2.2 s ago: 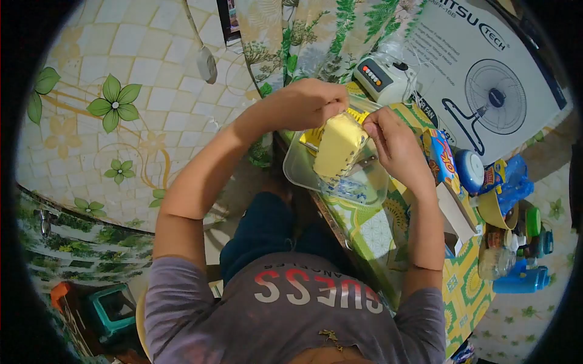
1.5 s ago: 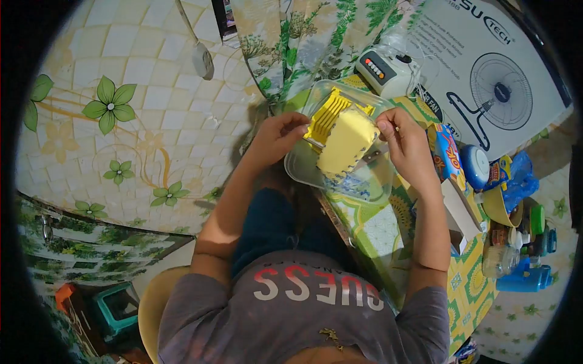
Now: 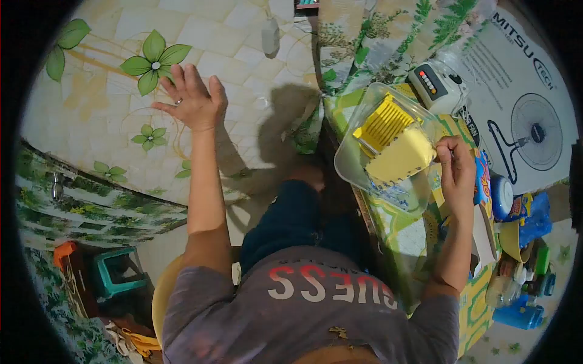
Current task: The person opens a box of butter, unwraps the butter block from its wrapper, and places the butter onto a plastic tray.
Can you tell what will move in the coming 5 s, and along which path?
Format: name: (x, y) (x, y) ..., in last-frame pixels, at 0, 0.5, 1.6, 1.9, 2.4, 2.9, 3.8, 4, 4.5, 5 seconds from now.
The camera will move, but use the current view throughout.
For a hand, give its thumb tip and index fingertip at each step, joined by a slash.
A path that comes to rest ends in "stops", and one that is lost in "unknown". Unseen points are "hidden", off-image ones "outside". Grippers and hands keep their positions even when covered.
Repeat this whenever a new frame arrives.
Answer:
yellow butter block: (401, 157) (399, 161) (403, 165) (403, 166) (406, 164) (411, 165) (415, 174) (419, 176) (420, 175) (418, 170)
clear wrapper with blue print: (404, 176) (401, 181) (403, 183) (405, 185) (409, 183) (417, 182) (422, 188) (425, 189) (426, 187) (417, 179)
table knife: hidden hidden hidden hidden hidden hidden (441, 162) (444, 161) (446, 151) (450, 126)
left hand: (213, 77)/(188, 63) (216, 80)/(192, 64) (228, 78)/(194, 61) (227, 79)/(195, 61) (370, 172)/(359, 121) (371, 125)/(372, 115) (415, 163)/(411, 151) (411, 163)/(409, 157) (432, 160)/(421, 150) (388, 127)/(385, 120)
right hand: (441, 146)/(440, 148) (440, 151)/(436, 153) (446, 161)/(442, 160) (446, 160)/(441, 158) (440, 162)/(439, 160) (443, 166)/(443, 167) (440, 186)/(442, 185) (443, 187)/(445, 184) (443, 184)/(446, 181) (443, 167)/(441, 170)

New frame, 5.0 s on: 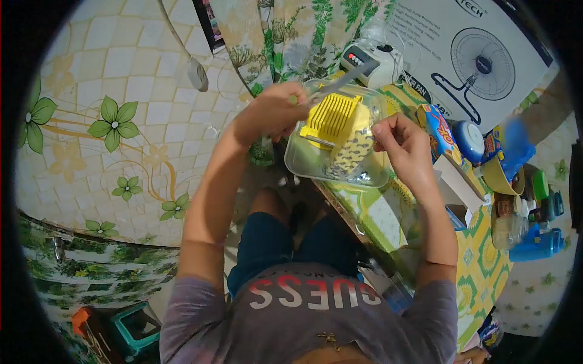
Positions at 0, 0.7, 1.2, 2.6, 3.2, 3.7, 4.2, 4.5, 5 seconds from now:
yellow butter block: (353, 141) (343, 147) (341, 148) (345, 139) (347, 137) (345, 134) (339, 133) (345, 137) (348, 139)
clear wrapper with blue print: (355, 149) (345, 152) (343, 152) (346, 144) (348, 141) (346, 138) (345, 141) (352, 146) (348, 154)
table knife: (335, 86) (318, 148) (332, 150) (301, 105) (299, 98) (296, 102) (291, 110) stops
left hand: (309, 113)/(308, 109) (317, 188)/(314, 163) (339, 201)/(330, 156) (310, 152)/(300, 113) (291, 122)/(291, 108) (349, 135)/(338, 94) (350, 158)/(342, 110) (351, 168)/(345, 114) (347, 170)/(343, 109)
right hand: (375, 129)/(377, 133) (360, 122)/(360, 129) (358, 121)/(361, 134) (376, 112)/(376, 123) (376, 111)/(377, 125) (372, 112)/(372, 125) (374, 118)/(373, 126) (387, 111)/(391, 118) (361, 136)/(367, 135)

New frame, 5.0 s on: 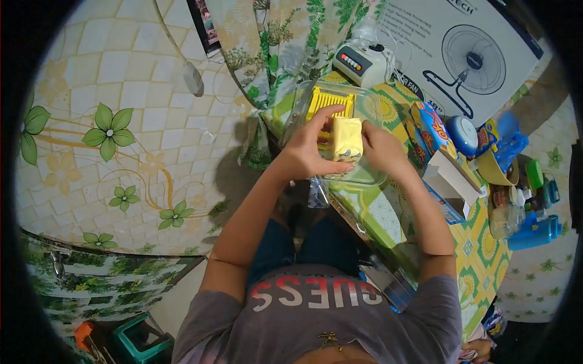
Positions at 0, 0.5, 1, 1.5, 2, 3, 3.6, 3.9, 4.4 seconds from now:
yellow butter block: (346, 139) (341, 141) (345, 135) (346, 133) (341, 127) (347, 128) (347, 132) (347, 135) (334, 128)
clear wrapper with blue print: (347, 154) (341, 153) (348, 144) (351, 147) (360, 137) (367, 140) (370, 146) (367, 152) (372, 143)
left hand: (348, 170)/(341, 110) (343, 167)/(331, 100) (347, 166)/(327, 119) (341, 148)/(329, 114) (348, 151)/(347, 153) (355, 154)/(349, 155) (355, 160)/(350, 160) (342, 168)/(339, 167) (337, 167)/(333, 165)
right hand: (359, 135)/(364, 134) (361, 129)/(362, 125) (361, 144)/(371, 127) (372, 140)/(379, 131) (365, 138)/(371, 129) (369, 133)/(376, 127) (364, 145)/(370, 162) (371, 140)/(374, 152) (391, 147)/(404, 155)

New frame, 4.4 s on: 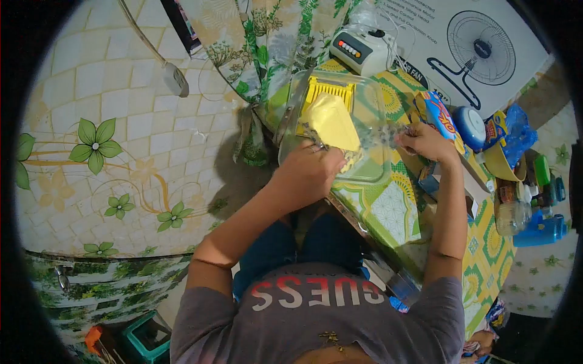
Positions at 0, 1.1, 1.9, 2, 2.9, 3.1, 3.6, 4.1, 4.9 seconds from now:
yellow butter block: (332, 125) (323, 149) (336, 151) (340, 154) (351, 158) (353, 154) (357, 146) (352, 140) (360, 155)
clear wrapper with blue print: (373, 139) (341, 175) (382, 156) (387, 157) (392, 150) (395, 145) (418, 133) (438, 130) (472, 149)
left hand: (335, 167)/(331, 165) (298, 166)/(304, 125) (314, 160)/(323, 112) (315, 162)/(324, 112) (353, 178)/(361, 133) (353, 175)/(357, 135) (352, 168)/(351, 125) (348, 164)/(343, 121) (354, 173)/(361, 139)
right hand: (395, 142)/(408, 151) (340, 178)/(335, 173) (403, 159)/(399, 164) (409, 159)/(405, 165) (416, 128)/(410, 135) (421, 120)/(417, 127) (454, 113)/(454, 117) (469, 106)/(463, 110) (525, 150)/(520, 138)

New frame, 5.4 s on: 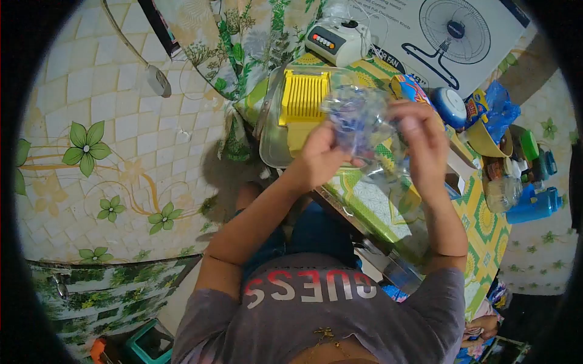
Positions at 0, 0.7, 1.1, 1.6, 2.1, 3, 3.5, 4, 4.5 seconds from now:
clear wrapper with blue print: (360, 123) (428, 133) (438, 138) (386, 155) (339, 131) (367, 41) (399, 51) hidden hidden
blue cardboard butter box: (458, 167) (417, 171) (423, 173) (402, 138) (350, 120) (382, 43) (406, 55) (408, 56) (387, 59)
left hand: (355, 155)/(362, 122) (396, 167)/(413, 147) (410, 167)/(418, 157) (350, 171)/(360, 156) (304, 150)/(315, 134) (287, 126)/(297, 95) (281, 146)/(281, 124) (279, 158)/(280, 138) (267, 158)/(266, 139)
right hand: (404, 124)/(396, 107) (422, 152)/(425, 126) (438, 156)/(436, 125) (379, 164)/(391, 161) (339, 170)/(359, 139) (381, 72)/(378, 66) (399, 65)/(402, 62) (404, 63)/(408, 59) (388, 58)/(391, 49)

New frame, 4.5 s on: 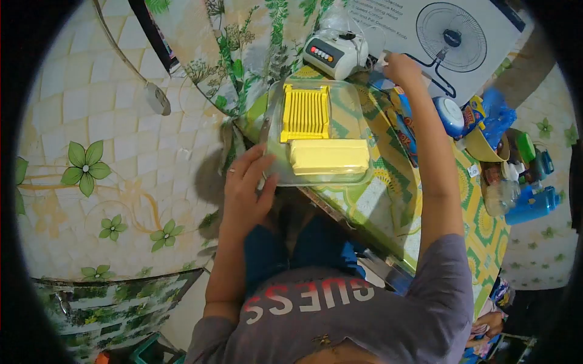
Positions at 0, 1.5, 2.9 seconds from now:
blue cardboard butter box: (387, 73) (405, 83) (405, 83)
yellow plastic slicer: (306, 113) (332, 74) (412, 97)
left hand: (272, 178)/(271, 159) (259, 162)/(245, 141) (266, 150)/(251, 129)
right hand: (387, 70)/(389, 60) (356, 73)/(360, 59) (348, 156)/(338, 100)

